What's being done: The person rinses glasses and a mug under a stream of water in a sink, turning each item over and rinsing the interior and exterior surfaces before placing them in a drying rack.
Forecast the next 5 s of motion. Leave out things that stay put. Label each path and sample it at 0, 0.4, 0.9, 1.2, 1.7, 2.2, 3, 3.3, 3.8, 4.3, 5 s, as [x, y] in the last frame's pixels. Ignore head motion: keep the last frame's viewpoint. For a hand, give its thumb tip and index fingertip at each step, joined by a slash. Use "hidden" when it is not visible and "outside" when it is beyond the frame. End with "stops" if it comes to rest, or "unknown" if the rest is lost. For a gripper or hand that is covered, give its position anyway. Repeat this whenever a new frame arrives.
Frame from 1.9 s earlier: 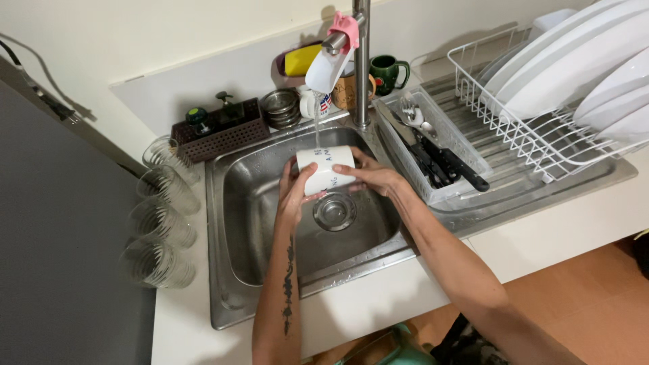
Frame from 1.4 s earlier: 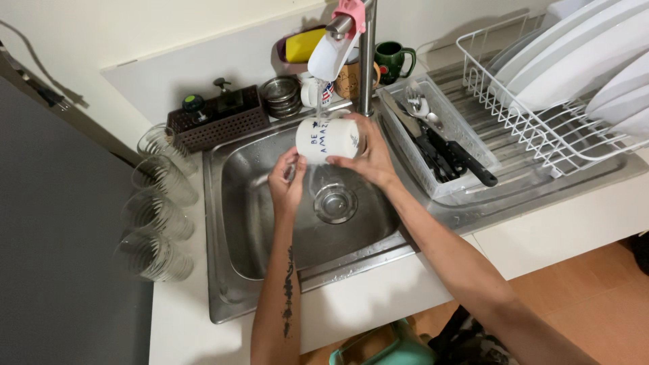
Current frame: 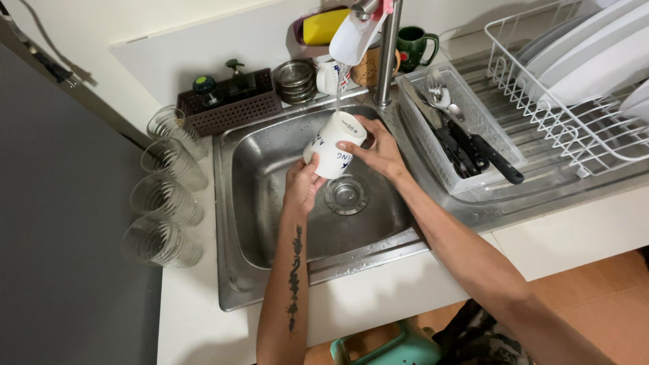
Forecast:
white mug with blue lettering: [336, 145] [321, 140] [339, 131] [342, 121] [335, 124] [331, 139] [318, 136] [328, 140] [333, 142] [333, 145] [331, 139]
left hand: [316, 151]/[315, 151] [313, 144]/[306, 138] [340, 160]/[348, 152] [314, 133]/[296, 125] [323, 136]/[323, 140] [313, 142]/[310, 139] [313, 147]/[283, 143] [323, 150]/[293, 138] [335, 159]/[298, 133] [318, 142]/[302, 137] [323, 140]/[310, 142]
right hand: [339, 147]/[355, 118] [337, 153]/[351, 122] [337, 162]/[351, 103] [335, 153]/[358, 95] [326, 153]/[352, 100] [343, 144]/[348, 132] [337, 179]/[323, 148] [340, 188]/[325, 162] [328, 193]/[320, 174] [340, 164]/[342, 165] [326, 168]/[327, 161]

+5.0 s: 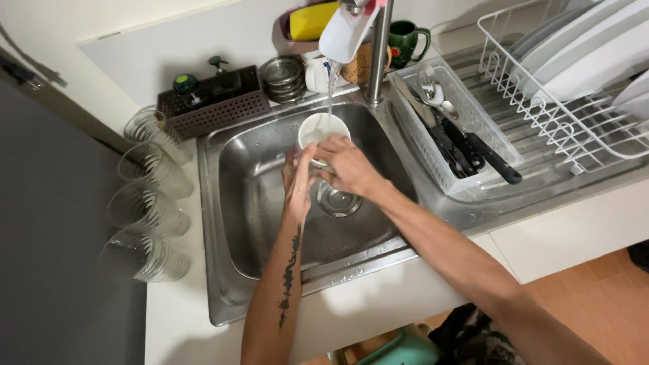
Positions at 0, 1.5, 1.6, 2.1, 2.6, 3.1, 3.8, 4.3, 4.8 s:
white mug with blue lettering: [323, 139] [317, 146] [317, 137] [337, 150] [332, 153] [335, 158] [334, 141] [317, 133] [332, 144]
left hand: [315, 141]/[301, 142] [304, 145]/[287, 140] [308, 144]/[300, 141] [298, 135]/[309, 140] [309, 141]/[309, 146] [305, 138]/[323, 152] [326, 154]/[324, 151] [321, 147]/[293, 142] [331, 154]/[301, 141]
right hand: [319, 170]/[319, 163] [327, 189]/[328, 181] [331, 171]/[334, 168] [348, 171]/[351, 171] [341, 174]/[340, 165] [357, 170]/[366, 173] [360, 142]/[364, 144] [341, 174]/[319, 153] [332, 186]/[334, 179]

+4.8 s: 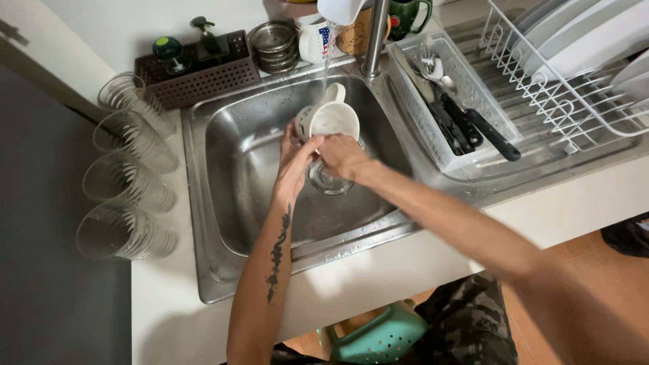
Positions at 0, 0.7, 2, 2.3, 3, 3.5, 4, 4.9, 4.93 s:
white mug with blue lettering: [328, 122] [313, 112] [330, 125] [324, 122] [311, 125] [316, 120] [326, 126] [295, 152] [293, 154]
left hand: [327, 132]/[294, 118] [309, 112]/[281, 113] [344, 142]/[310, 101] [327, 133]/[306, 104] [279, 117]/[307, 133] [322, 133]/[288, 111] [339, 145]/[307, 109] [273, 182]/[260, 172] [268, 183]/[260, 175]
right hand: [326, 166]/[328, 159] [303, 156]/[312, 145] [354, 113]/[339, 120] [354, 116]/[340, 119] [320, 124]/[321, 130] [339, 108]/[338, 114] [343, 112]/[342, 119] [290, 172]/[286, 161] [290, 175]/[286, 164]

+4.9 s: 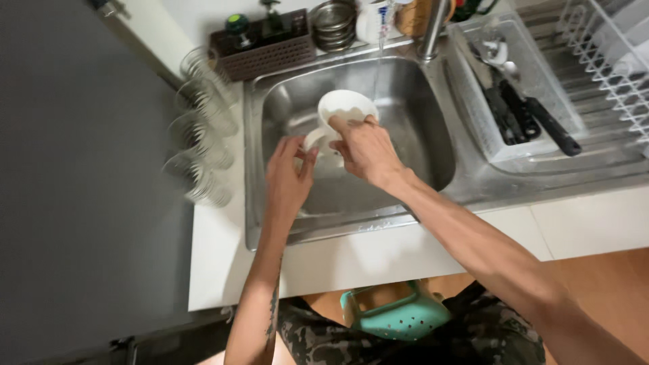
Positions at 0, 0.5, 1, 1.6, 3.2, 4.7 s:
white mug with blue lettering: [343, 124] [333, 156] [222, 215] [197, 232] stops
white plastic basket of cutlery: [513, 91] [513, 91] [513, 91] [513, 91] [513, 91] [524, 73]
left hand: [317, 148]/[310, 140] [294, 173]/[298, 167] [178, 244]/[177, 226] [160, 263]/[150, 246] [315, 217]/[295, 185] [325, 146]/[323, 127]
right hand: [337, 144]/[334, 133] [331, 171]/[322, 153] [250, 229]/[243, 233] [227, 247]/[215, 252] [373, 166]/[369, 172] [556, 62]/[566, 59]

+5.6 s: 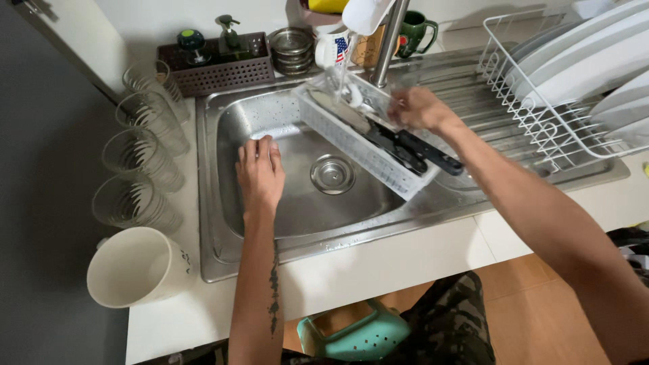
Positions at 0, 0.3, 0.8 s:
white plastic basket of cutlery: [371, 132] [332, 145] [308, 174]
right hand: [393, 120]/[395, 116] [347, 130]/[349, 124] [319, 161]/[321, 154]

